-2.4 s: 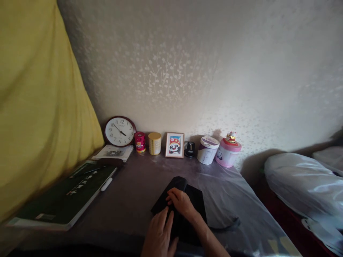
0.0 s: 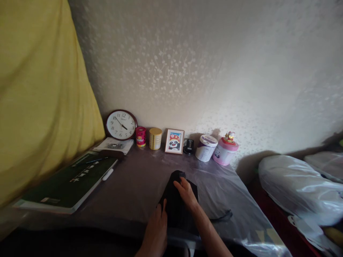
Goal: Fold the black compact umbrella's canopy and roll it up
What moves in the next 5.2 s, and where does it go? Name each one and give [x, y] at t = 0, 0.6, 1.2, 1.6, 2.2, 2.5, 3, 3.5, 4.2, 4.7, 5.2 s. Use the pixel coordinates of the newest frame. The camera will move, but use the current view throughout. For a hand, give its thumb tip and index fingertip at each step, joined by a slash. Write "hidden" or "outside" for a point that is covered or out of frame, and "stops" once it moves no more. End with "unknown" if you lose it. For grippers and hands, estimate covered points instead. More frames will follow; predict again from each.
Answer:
left hand: [157, 228]/[165, 203] [163, 221]/[164, 208] [164, 218]/[169, 201] [163, 220]/[167, 201] [164, 220]/[167, 201] [166, 218]/[167, 200] [160, 228]/[165, 199] [162, 226]/[167, 199] [162, 222]/[163, 207] [164, 218]/[169, 200] [162, 218]/[166, 199]
right hand: [175, 182]/[175, 180] [167, 184]/[164, 188] [167, 195]/[162, 195] [172, 177]/[169, 180] [178, 175]/[174, 174] [200, 183]/[197, 183] [191, 192]/[191, 194] [177, 181]/[177, 178] [167, 186]/[164, 190] [168, 192]/[163, 192] [175, 171]/[172, 172]

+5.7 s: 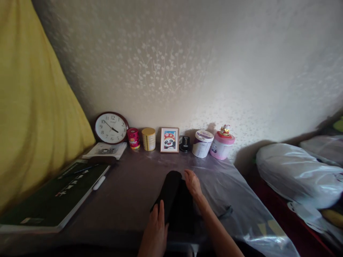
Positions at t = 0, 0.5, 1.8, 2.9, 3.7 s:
left hand: [162, 221]/[162, 202] [159, 231]/[161, 201] [156, 229]/[156, 208] [160, 224]/[162, 202] [161, 222]/[161, 201]
right hand: [186, 174]/[183, 171] [190, 188]/[188, 189] [164, 185]/[162, 183] [172, 171]/[168, 170] [188, 183]/[185, 185]

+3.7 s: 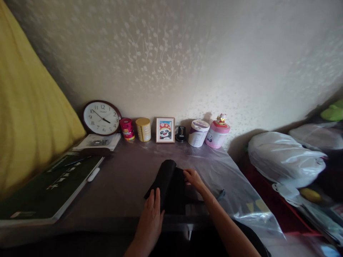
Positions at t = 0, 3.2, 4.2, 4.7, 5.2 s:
black compact umbrella: [167, 188] [185, 177] [184, 180] [184, 184] [182, 187]
right hand: [184, 171]/[182, 173] [190, 162]/[188, 160] [186, 164]/[183, 164] [187, 164]/[183, 166] [184, 167]/[181, 169]

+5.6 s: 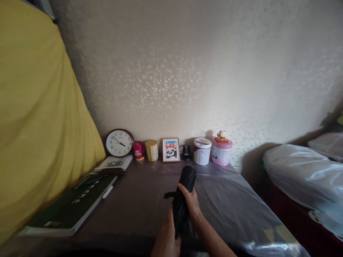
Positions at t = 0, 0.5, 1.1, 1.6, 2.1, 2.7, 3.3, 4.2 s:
black compact umbrella: [182, 200] [180, 198] [175, 200] [172, 203] [172, 204] [173, 205] [169, 206] [170, 204]
right hand: [180, 183]/[183, 183] [177, 185]/[181, 185] [175, 192]/[180, 188] [177, 208]/[171, 203] [177, 202]/[177, 204] [170, 202]/[168, 202] [175, 191]/[172, 191] [186, 200]/[180, 201]

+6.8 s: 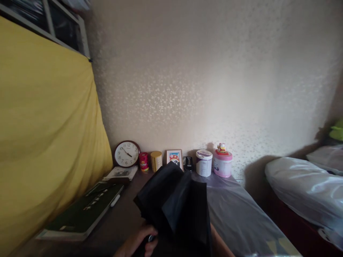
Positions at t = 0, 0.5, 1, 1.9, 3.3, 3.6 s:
black compact umbrella: [173, 205] [172, 211] [178, 216] [183, 223] [184, 221] [185, 225]
left hand: [157, 229]/[152, 239] [163, 237]/[165, 228] unknown

